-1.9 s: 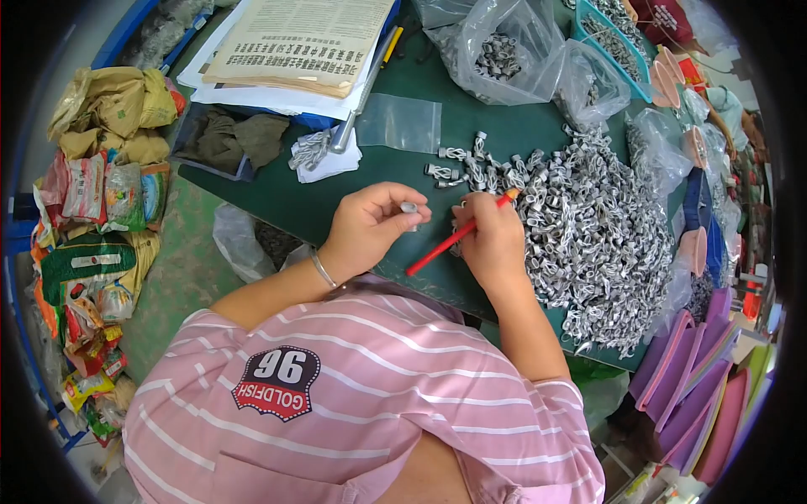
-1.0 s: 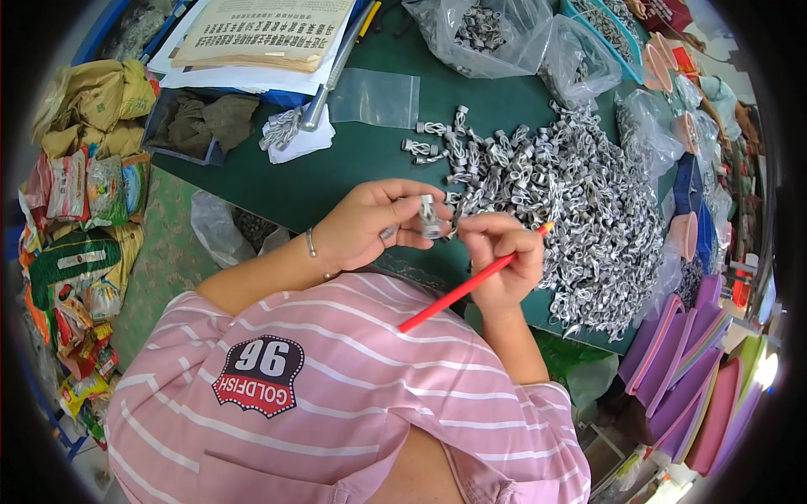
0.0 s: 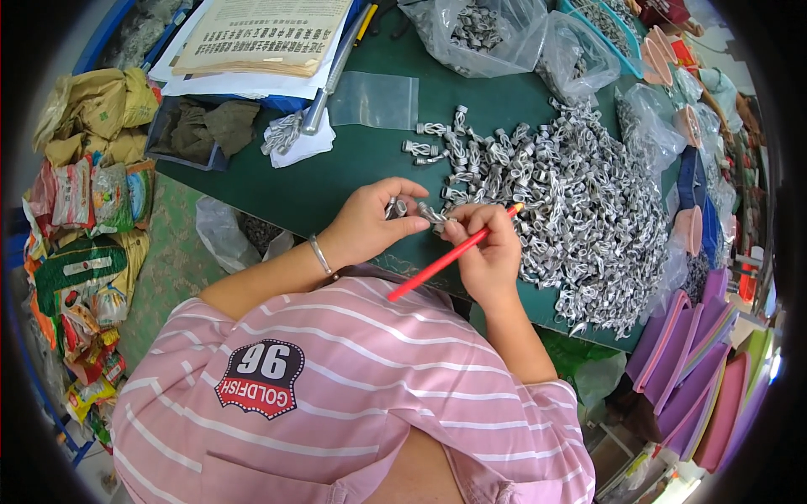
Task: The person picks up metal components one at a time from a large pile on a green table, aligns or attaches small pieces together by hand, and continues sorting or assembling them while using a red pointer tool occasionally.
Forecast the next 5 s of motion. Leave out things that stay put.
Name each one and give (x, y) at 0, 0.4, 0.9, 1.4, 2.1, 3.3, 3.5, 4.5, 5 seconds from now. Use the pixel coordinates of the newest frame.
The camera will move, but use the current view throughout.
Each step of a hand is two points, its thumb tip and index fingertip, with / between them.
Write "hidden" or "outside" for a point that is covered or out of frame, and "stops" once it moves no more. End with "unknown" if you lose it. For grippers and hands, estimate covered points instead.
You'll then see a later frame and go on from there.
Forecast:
red marking pencil: (454, 253) (467, 273) (490, 288) (449, 246) (483, 283) (477, 283) (472, 297) (467, 266) (427, 192)
silver metal clasp: (396, 208) (412, 231) (334, 237) hidden hidden hidden hidden hidden hidden
silver metal clasp: (432, 217) (439, 237) (364, 223) hidden hidden hidden hidden hidden hidden
silver metal clasp: hidden hidden hidden hidden (462, 242) (403, 233) (393, 205) hidden hidden
silver metal clasp: hidden hidden hidden hidden hidden (443, 238) (427, 221) (396, 208) hidden
silver metal clasp: hidden hidden hidden hidden hidden hidden hidden (437, 214) (239, 234)
left hand: (421, 221)/(423, 202) (438, 251)/(447, 228) (347, 197)/(365, 205) (260, 254)/(259, 240) (446, 256)/(461, 238) (437, 251)/(444, 230) (418, 208)/(437, 199) (424, 223)/(431, 207) (249, 198)/(245, 224)
right hand: (450, 224)/(470, 229) (445, 244)/(473, 242) (487, 238)/(511, 246) (451, 229)/(466, 231) (470, 254)/(504, 253) (456, 242)/(480, 244) (453, 257)/(484, 262) (451, 232)/(483, 240) (429, 177)/(435, 170)

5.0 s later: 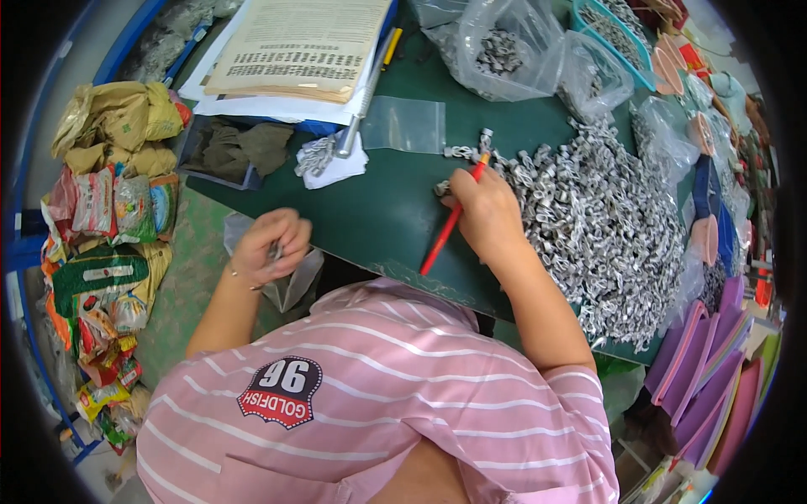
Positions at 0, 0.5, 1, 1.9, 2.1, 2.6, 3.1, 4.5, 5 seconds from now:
red marking pencil: (455, 213) (509, 260) (496, 287) (498, 271) (536, 270) (501, 293) (526, 294) (461, 191) (531, 235)
silver metal clasp: hidden (452, 219) (453, 229) (424, 199) (404, 229) (432, 240) hidden hidden hidden
silver metal clasp: hidden (449, 184) (449, 184) (470, 238) (483, 237) (479, 250) (298, 267) hidden hidden
silver metal clasp: hidden hidden hidden hidden hidden hidden hidden (380, 219) (403, 206)
left hand: (285, 217)/(280, 241) (352, 282)/(357, 270) (440, 241)/(448, 218) (414, 193)/(424, 194) (419, 197)/(428, 199) (462, 258)/(467, 234) (309, 244)/(315, 245) (393, 187)/(396, 186) (420, 209)/(420, 204)
right hand: (457, 199)/(463, 193) (477, 213)/(497, 215) (473, 253)/(506, 255) (490, 228)/(505, 231) (508, 228)/(521, 230) (489, 262)/(521, 265) (517, 259)/(538, 273) (460, 171)/(467, 163) (548, 225)/(547, 219)

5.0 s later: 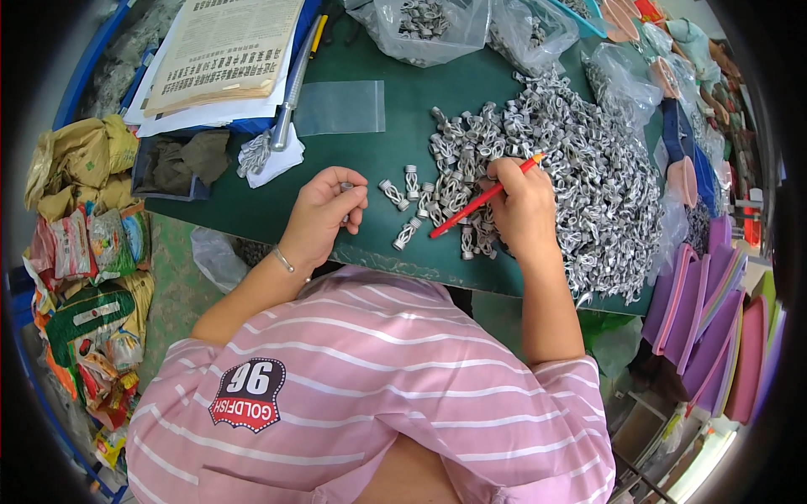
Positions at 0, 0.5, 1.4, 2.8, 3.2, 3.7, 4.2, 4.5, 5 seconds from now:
red marking pencil: (485, 197) (479, 247) (455, 254) (442, 218) (451, 202) (459, 220) (479, 227) (473, 228) (462, 254)
silver metal clasp: (345, 189) (401, 208) (388, 217) (377, 197) (374, 193) (370, 188) (358, 208) (363, 210) (360, 214)
silver metal clasp: (393, 194) (440, 208) (431, 220) (411, 195) (425, 177) (416, 174) (394, 200) (406, 194) (385, 214)
left hand: (363, 189)/(364, 184) (426, 225)/(427, 205) (422, 221)/(419, 217) (408, 205)/(401, 189) (419, 191)/(410, 177) (402, 192)/(397, 179) (389, 212)/(383, 198) (395, 215)/(389, 202) (379, 221)/(375, 211)
right hand: (502, 183)/(499, 176) (467, 197)/(482, 199) (441, 224)/(466, 233) (430, 193)/(449, 197) (444, 172)/(458, 176) (457, 154)/(468, 146) (452, 170)/(438, 165) (434, 177)/(431, 163) (416, 214)/(423, 221)

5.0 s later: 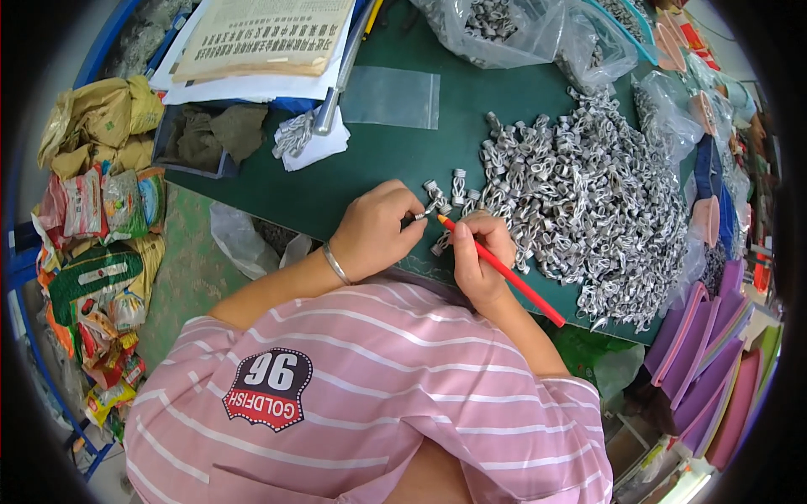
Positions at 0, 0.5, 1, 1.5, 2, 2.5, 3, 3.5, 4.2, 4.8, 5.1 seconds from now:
red marking pencil: (501, 268) (492, 266) (485, 253) (511, 265) (576, 110) (513, 251) (515, 263) (520, 281) (502, 278) (520, 315) (513, 326)
silver metal clasp: (404, 214) (401, 217) (398, 221) (400, 213) (393, 206) (405, 210) (416, 213) (409, 254) hidden hidden hidden
silver metal clasp: (425, 214) (422, 216) (435, 214) (454, 214) hidden hidden hidden hidden hidden hidden hidden
silver metal clasp: (436, 197) (436, 197) (436, 197) (436, 197) (436, 197) (445, 201) (467, 225) (465, 236) hidden hidden hidden
silver metal clasp: (441, 243) (441, 243) (441, 243) (441, 243) (441, 243) (441, 243) (441, 243) (449, 244) (459, 246) (473, 284) (443, 275)
left hand: (419, 221)/(416, 211) (419, 221)/(415, 215) (427, 221)/(428, 206) (432, 222)/(436, 201) (425, 208)/(428, 198) (429, 196)/(431, 182) (446, 235)/(449, 205) (440, 229)/(452, 212) (271, 231)/(274, 230) (453, 294)/(464, 268) (431, 259)/(446, 249)
right hand: (460, 221)/(467, 229) (448, 222)/(455, 228) (450, 210)/(456, 200) (455, 230)/(492, 213) (550, 41)/(574, 29) (491, 201)/(490, 195) (473, 229)/(489, 218) (467, 263)/(505, 242) (474, 246)/(486, 250) (484, 289)/(511, 281) (477, 292)/(510, 296)

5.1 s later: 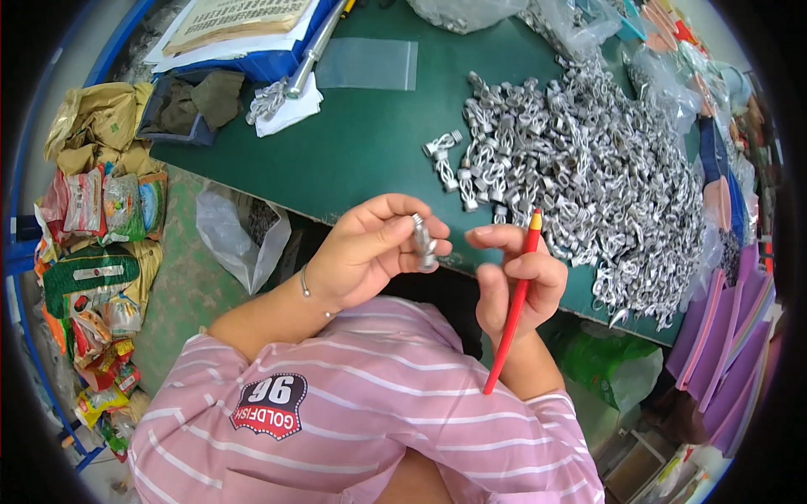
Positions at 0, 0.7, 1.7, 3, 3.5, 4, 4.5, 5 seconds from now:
red marking pencil: (516, 302) (507, 247) (462, 203) (549, 282) (492, 267) (525, 278) (513, 301) (503, 278)
silver metal clasp: (424, 242) (389, 197) hidden hidden hidden hidden hidden hidden
silver metal clasp: (445, 173) (446, 204) (393, 190) (304, 236) hidden hidden hidden hidden
silver metal clasp: (443, 144) (443, 144) (440, 152) (307, 227) hidden hidden hidden hidden
silver metal clasp: hidden hidden hidden (461, 195) (467, 192) (444, 239) (458, 239) (403, 206)
left hand: (408, 222)/(428, 212) (435, 209)/(436, 189) (418, 186)/(418, 178) (294, 197)/(323, 195) (279, 251)/(280, 246) (432, 248)/(442, 221) (433, 238)/(445, 228) (422, 210)/(423, 209)
right hand: (467, 260)/(509, 262) (456, 210)/(481, 202) (465, 165)/(463, 157) (520, 213)/(544, 221) (482, 219)/(486, 216) (473, 242)/(497, 233) (458, 266)/(517, 265) (493, 248)/(509, 239)

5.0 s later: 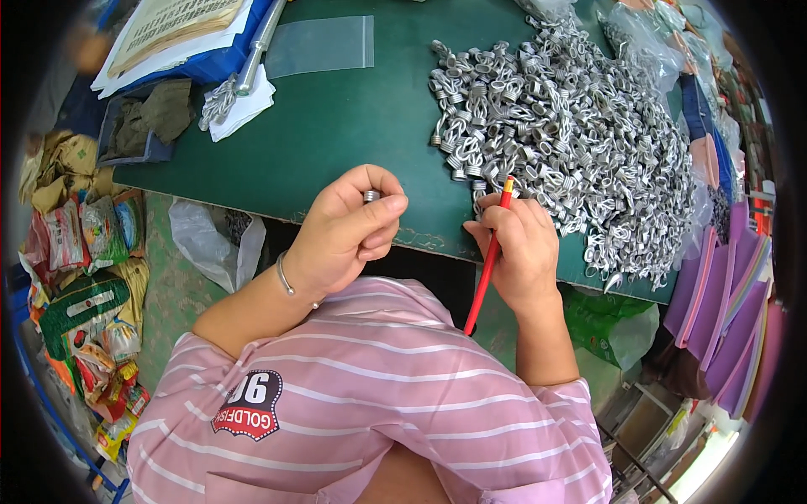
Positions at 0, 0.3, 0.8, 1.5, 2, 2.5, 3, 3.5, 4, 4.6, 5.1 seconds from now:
red marking pencil: (489, 257) (505, 264) (494, 269) (529, 248) (506, 220) (487, 250) (475, 254) (520, 259) (505, 238) (556, 174) (521, 239)
silver metal clasp: (371, 198) (383, 208) (370, 229) hidden hidden hidden hidden hidden hidden hidden hidden
silver metal clasp: (479, 195) (474, 199) (427, 226) (216, 253) hidden hidden hidden hidden hidden hidden hidden
silver metal clasp: hidden hidden hidden hidden (499, 177) (447, 189) (429, 195) (418, 185) hidden hidden hidden
small bunch of silver clasps: hidden hidden hidden hidden hidden hidden hidden hidden (452, 161) (409, 152) (409, 140)
left hand: (393, 197)/(395, 196) (412, 219)/(411, 202) (416, 235)/(421, 209) (210, 220)/(226, 232) (268, 249)/(272, 245) (421, 207)/(427, 171) (410, 207)/(410, 185) (404, 172)/(411, 149) (441, 188)/(455, 147) (403, 176)/(409, 146) (426, 205)/(429, 193)
right hand: (476, 225)/(491, 216) (488, 210)/(510, 218) (449, 224)/(480, 212) (525, 184)/(545, 198) (501, 183)/(520, 172) (457, 203)/(499, 195) (445, 210)/(482, 200) (515, 200)/(536, 215) (481, 220)/(515, 206) (565, 141)/(567, 137) (514, 181)/(533, 194)

